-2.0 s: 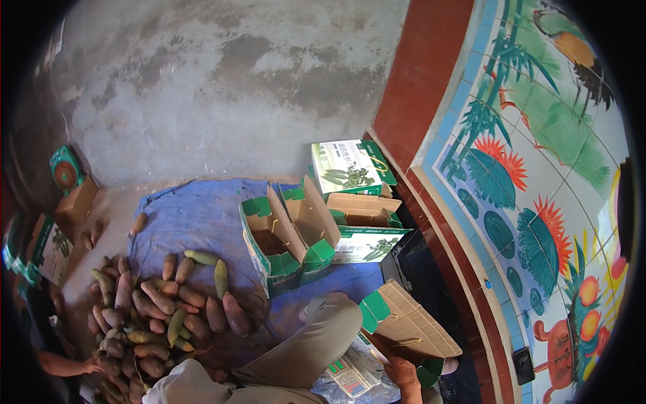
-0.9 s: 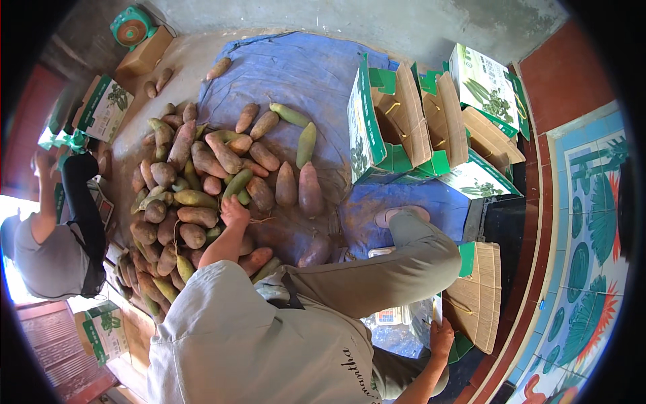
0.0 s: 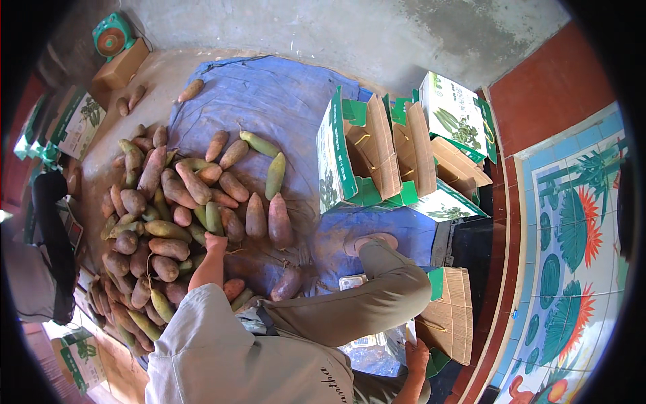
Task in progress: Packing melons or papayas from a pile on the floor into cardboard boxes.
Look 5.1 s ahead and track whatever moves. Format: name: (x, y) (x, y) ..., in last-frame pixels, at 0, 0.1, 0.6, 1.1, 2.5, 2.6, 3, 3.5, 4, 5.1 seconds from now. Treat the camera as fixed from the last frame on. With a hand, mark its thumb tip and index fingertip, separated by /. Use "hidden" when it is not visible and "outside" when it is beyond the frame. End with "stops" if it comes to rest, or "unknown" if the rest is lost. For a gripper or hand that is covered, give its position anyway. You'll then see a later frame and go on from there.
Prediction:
green oblong melon: (214, 218) (220, 217) (202, 219) (227, 218) (315, 216) (350, 202) (447, 297) (427, 319) hidden hidden
left hand: (230, 239)/(212, 233) (233, 237)/(215, 233) (224, 226)/(210, 229) (238, 220)/(238, 220) (315, 217)/(297, 218) (340, 205)/(325, 210) (444, 286)/(430, 284) (430, 319)/(419, 306) (433, 315)/(434, 312) (216, 265)/(215, 258)
right hand: (410, 345)/(415, 342) (410, 346)/(415, 343) (407, 342)/(412, 338) (405, 334)/(410, 329) (402, 331)/(402, 329) (402, 330)/(402, 328) (402, 329)/(402, 326) (402, 329)/(403, 327) (401, 327)/(403, 322) (407, 333)/(409, 331)

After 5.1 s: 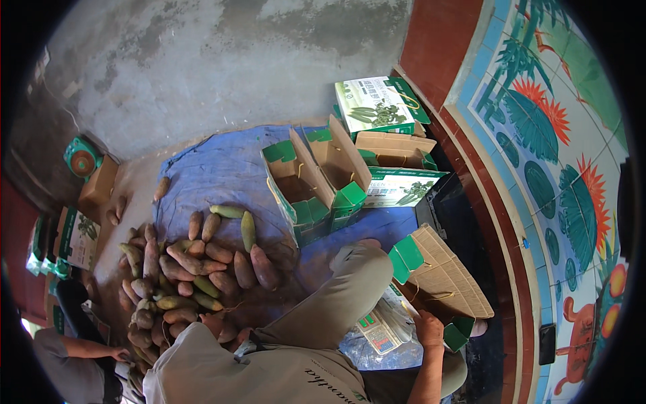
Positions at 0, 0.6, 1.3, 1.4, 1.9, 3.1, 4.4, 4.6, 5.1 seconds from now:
plump brown melon: (180, 316) (175, 315) (175, 314) (174, 315) (177, 313) (434, 282) hidden hidden hidden
left hand: (228, 327)/(226, 321) (198, 320)/(195, 312) (201, 319)/(198, 312) (200, 318)/(198, 311) (203, 317)/(201, 309) (412, 277)/(418, 246) (246, 269)/(247, 261) (222, 312)/(222, 302) (224, 331)/(225, 321)

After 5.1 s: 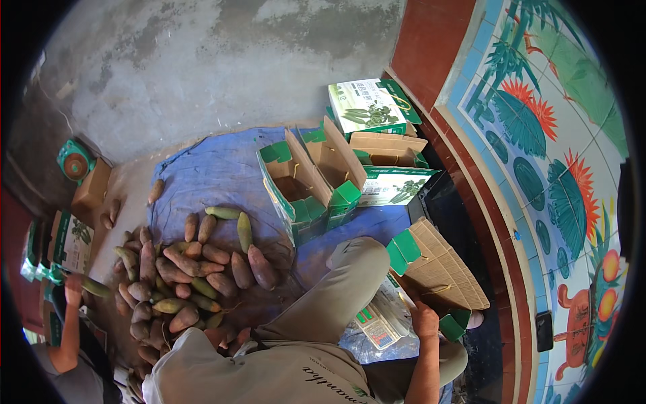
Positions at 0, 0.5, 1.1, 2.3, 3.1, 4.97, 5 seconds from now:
reddish melon: (241, 337) (241, 337) (245, 337) hidden (266, 267) hidden hidden
left hand: (223, 332)/(224, 322) (235, 339)/(238, 330) (247, 343)/(250, 334) (256, 343)/(258, 341) (266, 278)/(259, 263) (311, 232)/(310, 221) (300, 239)/(300, 228)

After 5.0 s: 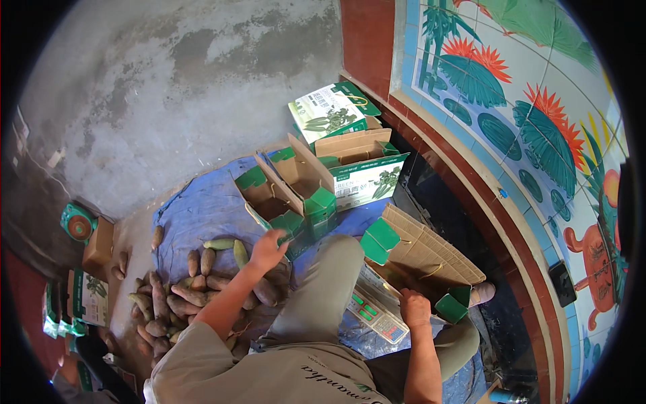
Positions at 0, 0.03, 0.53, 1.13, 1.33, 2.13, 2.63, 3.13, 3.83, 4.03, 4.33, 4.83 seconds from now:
long green-brown melon: hidden hidden hidden hidden hidden hidden hidden hidden hidden (269, 321) (264, 268) (350, 222)
left hand: (291, 243)/(289, 233) (284, 252)/(282, 242) (256, 336)/(258, 333) (273, 362)/(276, 357) (275, 366)/(278, 361) (281, 362)/(288, 353) (287, 359)/(292, 348) (299, 351)/(301, 338) (282, 345)/(278, 330) (268, 334)/(262, 318) (261, 279)/(243, 264) (346, 239)/(334, 210)

